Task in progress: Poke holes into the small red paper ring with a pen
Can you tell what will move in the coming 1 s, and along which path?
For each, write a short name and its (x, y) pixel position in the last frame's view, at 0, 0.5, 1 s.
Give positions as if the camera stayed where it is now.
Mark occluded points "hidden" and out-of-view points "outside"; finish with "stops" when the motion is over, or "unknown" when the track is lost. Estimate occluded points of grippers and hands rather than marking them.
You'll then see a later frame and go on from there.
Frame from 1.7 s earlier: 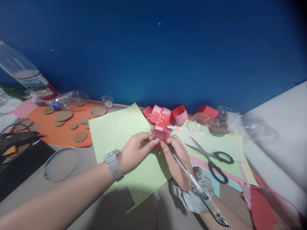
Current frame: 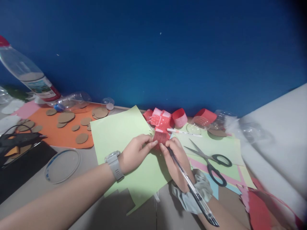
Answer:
clear pen with black cap: (191, 186) (191, 186) (196, 181)

